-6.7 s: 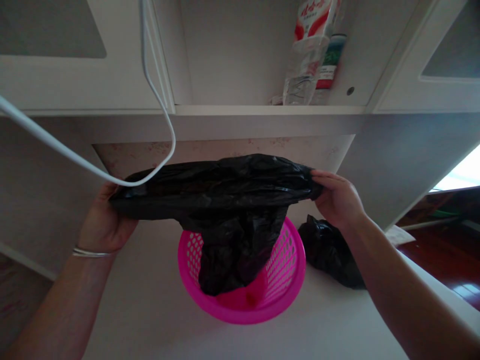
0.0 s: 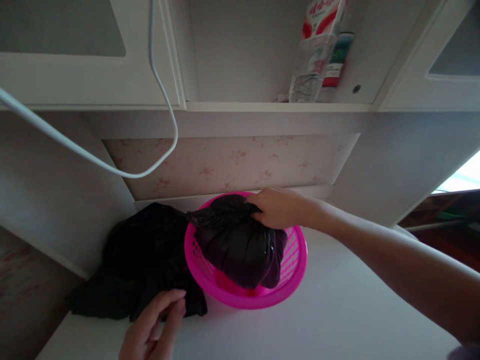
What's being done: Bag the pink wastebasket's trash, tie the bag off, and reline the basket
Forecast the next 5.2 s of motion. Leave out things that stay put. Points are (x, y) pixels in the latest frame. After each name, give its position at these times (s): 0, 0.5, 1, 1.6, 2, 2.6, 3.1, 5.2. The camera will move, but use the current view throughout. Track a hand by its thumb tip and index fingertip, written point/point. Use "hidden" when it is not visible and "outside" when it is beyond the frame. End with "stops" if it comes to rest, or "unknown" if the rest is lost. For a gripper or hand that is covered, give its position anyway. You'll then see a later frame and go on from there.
filled black trash bag: (240, 243) (250, 254) (248, 262) (249, 263) (249, 257) (251, 259) (252, 252) hidden
left hand: (180, 304)/(178, 296) (237, 251)/(240, 249) (235, 244)/(239, 252) (224, 242)/(230, 256) (213, 248)/(219, 259) (231, 238)/(243, 242) (235, 238)/(227, 248) unknown
right hand: (257, 211)/(254, 208) (253, 233)/(243, 227) (254, 243)/(239, 229) (261, 232)/(260, 239) (282, 231)/(281, 241) (256, 234)/(248, 237) (288, 200)/(283, 202) (323, 230)/(322, 208)

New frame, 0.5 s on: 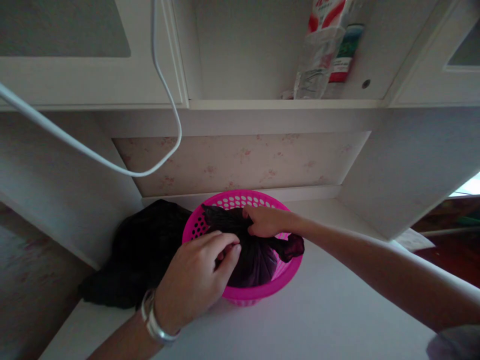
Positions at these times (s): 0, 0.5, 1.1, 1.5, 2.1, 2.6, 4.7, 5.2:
filled black trash bag: (251, 252) (248, 260) (249, 261) (249, 255) (251, 257) (253, 251) hidden (266, 274)
left hand: (237, 248)/(240, 247) (236, 242)/(239, 250) (225, 240)/(230, 254) (214, 245)/(219, 256) (231, 236)/(243, 240) (235, 236)/(227, 245) unknown
right hand: (254, 231)/(244, 226) (254, 241)/(240, 227) (262, 231)/(261, 238) (283, 230)/(282, 240) (257, 233)/(248, 235) (290, 199)/(285, 201) (324, 230)/(323, 207) (350, 287)/(332, 289)

